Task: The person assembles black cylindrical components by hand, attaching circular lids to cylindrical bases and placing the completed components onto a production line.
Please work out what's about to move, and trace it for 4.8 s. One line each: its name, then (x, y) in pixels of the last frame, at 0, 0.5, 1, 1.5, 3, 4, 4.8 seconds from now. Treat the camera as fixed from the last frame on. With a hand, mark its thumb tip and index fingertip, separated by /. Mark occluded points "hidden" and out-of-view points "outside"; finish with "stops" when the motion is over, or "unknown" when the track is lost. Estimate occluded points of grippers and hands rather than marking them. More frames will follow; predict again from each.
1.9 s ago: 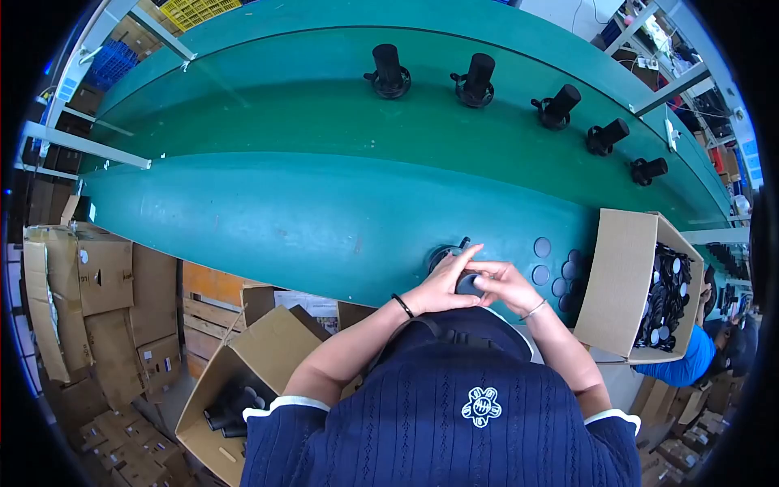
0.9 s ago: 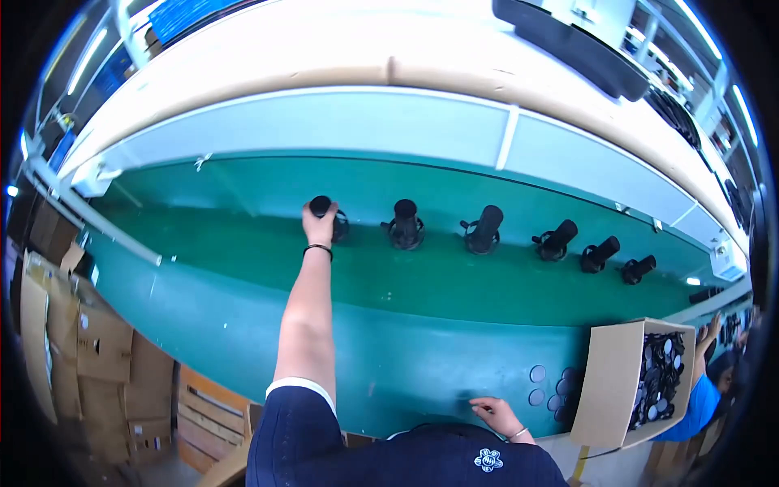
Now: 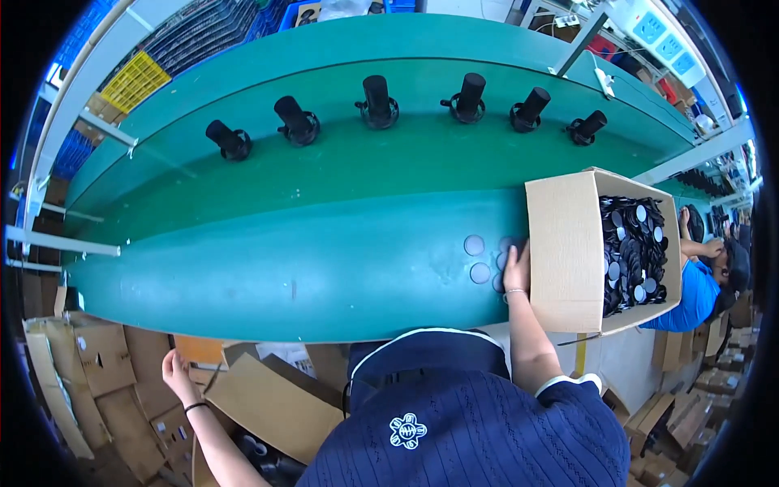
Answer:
black cylindrical component: hidden hidden (307, 460) (285, 475) (389, 299) (382, 272) (386, 273)
round black lid: hidden hidden hidden hidden (454, 258) (431, 223) (396, 267)
left hand: (176, 353)/(175, 349) (228, 459)/(225, 456) (289, 460)/(289, 463) (264, 468)/(265, 465) (403, 312)/(404, 271) (392, 257)/(391, 234) (411, 287)/(400, 250)
right hand: (516, 249)/(532, 239) (504, 254)/(519, 242) (493, 220)/(503, 206) (450, 228)/(444, 221) (474, 258)/(440, 244) (433, 234)/(432, 204) (406, 285)/(393, 258)

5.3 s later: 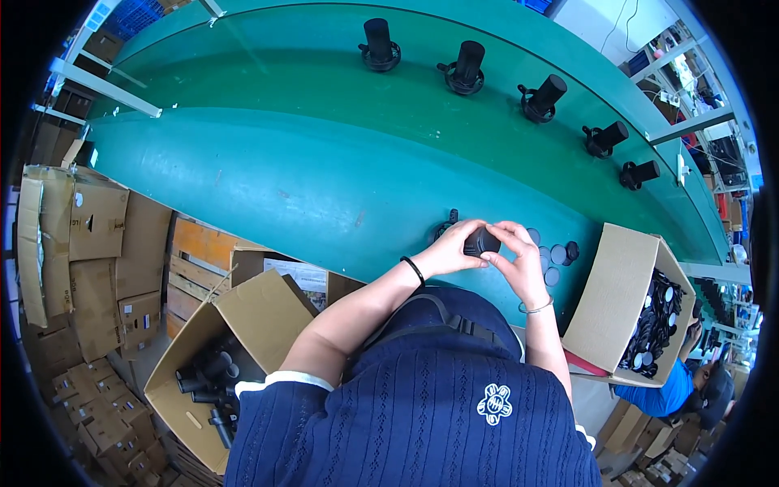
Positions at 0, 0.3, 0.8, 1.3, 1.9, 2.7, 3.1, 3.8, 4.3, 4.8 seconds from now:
black cylindrical component: (467, 241) (468, 241) (468, 243) (462, 243) (447, 249) (447, 249) (334, 68) (344, 43) stops
round black lid: (488, 240) (490, 239) (489, 242) (479, 245) (448, 250) (447, 247) (325, 62) hidden hidden hidden
round black lid: hidden hidden hidden hidden hidden hidden hidden (532, 245) (539, 229) (513, 209)
left hand: (486, 265)/(489, 226) (488, 263)/(489, 226) (487, 265)/(487, 228) (473, 263)/(478, 230) (452, 264)/(461, 221) (455, 264)/(460, 211) (344, 62)/(323, 57) (290, 100)/(289, 94) (218, 382)/(218, 381) (242, 355)/(227, 350)
right hand: (485, 260)/(490, 228) (487, 259)/(490, 227) (486, 262)/(488, 232) (476, 263)/(479, 234) (456, 244)/(450, 229) (451, 250)/(445, 230) (450, 234)/(446, 223) (529, 255)/(541, 239) (540, 235)/(538, 214) (519, 223)/(516, 200)

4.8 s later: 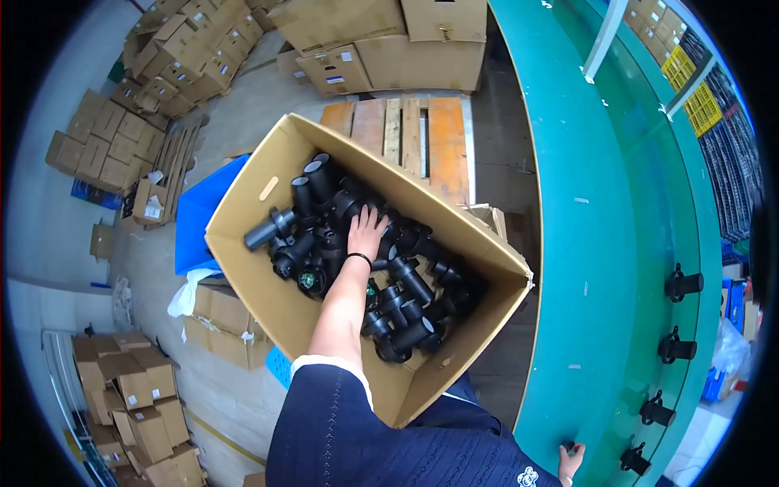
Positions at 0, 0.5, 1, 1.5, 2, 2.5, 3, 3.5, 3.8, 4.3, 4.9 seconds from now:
black cylindrical component: (363, 214) (348, 194) (584, 349) (589, 413) (578, 403) (572, 420) (570, 435) (562, 440) stops
round black lid: (568, 447) (565, 422) (577, 452) (570, 486) (568, 480) (566, 485) (566, 475) (571, 459) stops
left hand: (373, 235)/(376, 216) (336, 174)/(329, 162) (611, 338)/(613, 315) (614, 410)/(619, 395) (605, 404)/(607, 399) (596, 423)/(597, 420) (569, 451)/(583, 437) (549, 462)/(573, 448) stops
right hand: (559, 454)/(575, 446) (568, 424)/(573, 417) (583, 463)/(588, 440) outside/(582, 481) outside/(578, 474) outside/(574, 482) (565, 486)/(577, 471) (557, 465)/(579, 458) stops

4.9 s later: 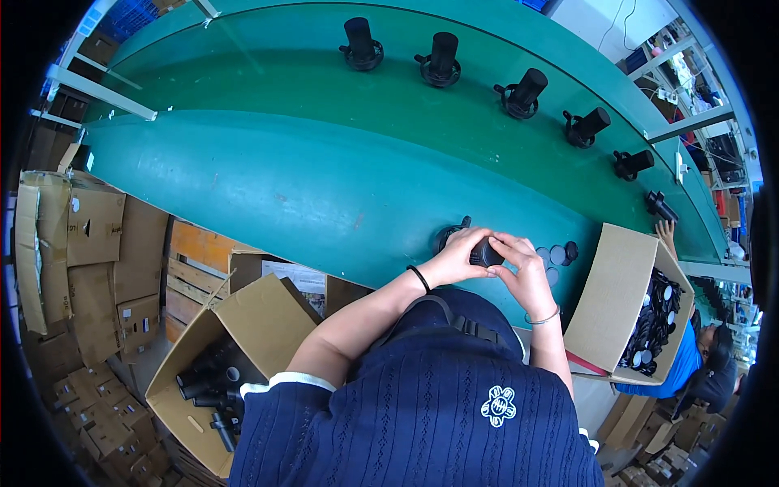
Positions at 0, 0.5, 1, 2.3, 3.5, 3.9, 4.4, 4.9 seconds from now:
black cylindrical component: (470, 250) (468, 248) (468, 248) (467, 245) (455, 239) (325, 50) stops
round black lid: (492, 251) (491, 252) (490, 253) (486, 255) (457, 243) (319, 52) hidden hidden
left hand: (491, 275)/(493, 236) (493, 273)/(493, 236) (493, 265)/(493, 238) (485, 269)/(491, 218) (460, 263)/(463, 210) (335, 53)/(314, 46) (297, 86)/(290, 78) (199, 335)/(195, 331)

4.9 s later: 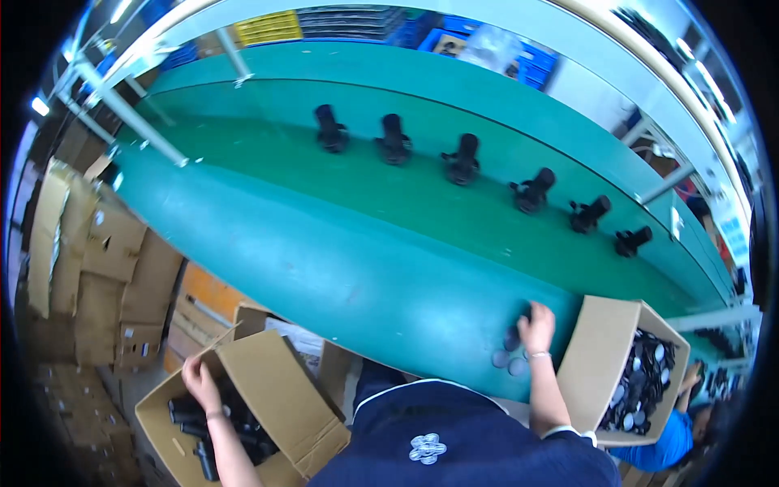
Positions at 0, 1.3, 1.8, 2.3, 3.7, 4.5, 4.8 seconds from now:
black cylindrical component: hidden hidden hidden hidden (237, 432) (237, 429) (213, 425)
black cylindrical component: (533, 191) (549, 225) (571, 245) stops
left hand: (201, 365)/(198, 360) (247, 424)/(242, 420) (231, 393)/(225, 393) (204, 400)/(192, 399) (232, 437)/(230, 434) (238, 421)/(226, 428) (197, 423)/(199, 423)
right hand: (526, 320)/(533, 304) (556, 218)/(557, 209) (642, 262)/(650, 252) (651, 298)/(657, 287) (471, 338)/(460, 327) (406, 391)/(400, 381) (400, 393)/(396, 382)

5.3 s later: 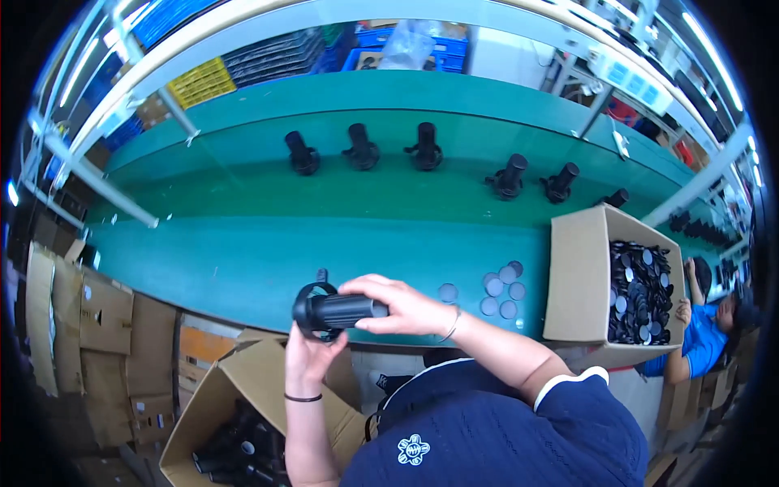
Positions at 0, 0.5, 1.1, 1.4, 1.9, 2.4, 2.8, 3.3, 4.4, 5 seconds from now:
black cylindrical component: (337, 312) (428, 281) (392, 253) (391, 251) (409, 253) (406, 254) (423, 259) (545, 250) (396, 251) (392, 266)
cardboard box of black lids: (616, 285) (616, 285) (625, 285) (624, 284) (620, 280) (623, 280) (616, 290) (611, 285) (594, 288) (594, 288)
left hand: (289, 318)/(310, 308) (439, 288)/(425, 245) (400, 251)/(390, 227) (399, 247)/(389, 224) (417, 248)/(409, 225) (417, 254)/(406, 231) (435, 260)/(427, 234) (539, 279)/(556, 281) (407, 263)/(395, 234) (402, 264)/(390, 242)
right hand: (358, 333)/(339, 288) (496, 250)/(515, 220) (572, 269)/(578, 275) (577, 289)/(581, 294) (558, 266)/(571, 251) (559, 271)/(588, 251) (553, 329)/(575, 294) (607, 334)/(638, 337) (504, 298)/(501, 291) (448, 294)/(451, 269)

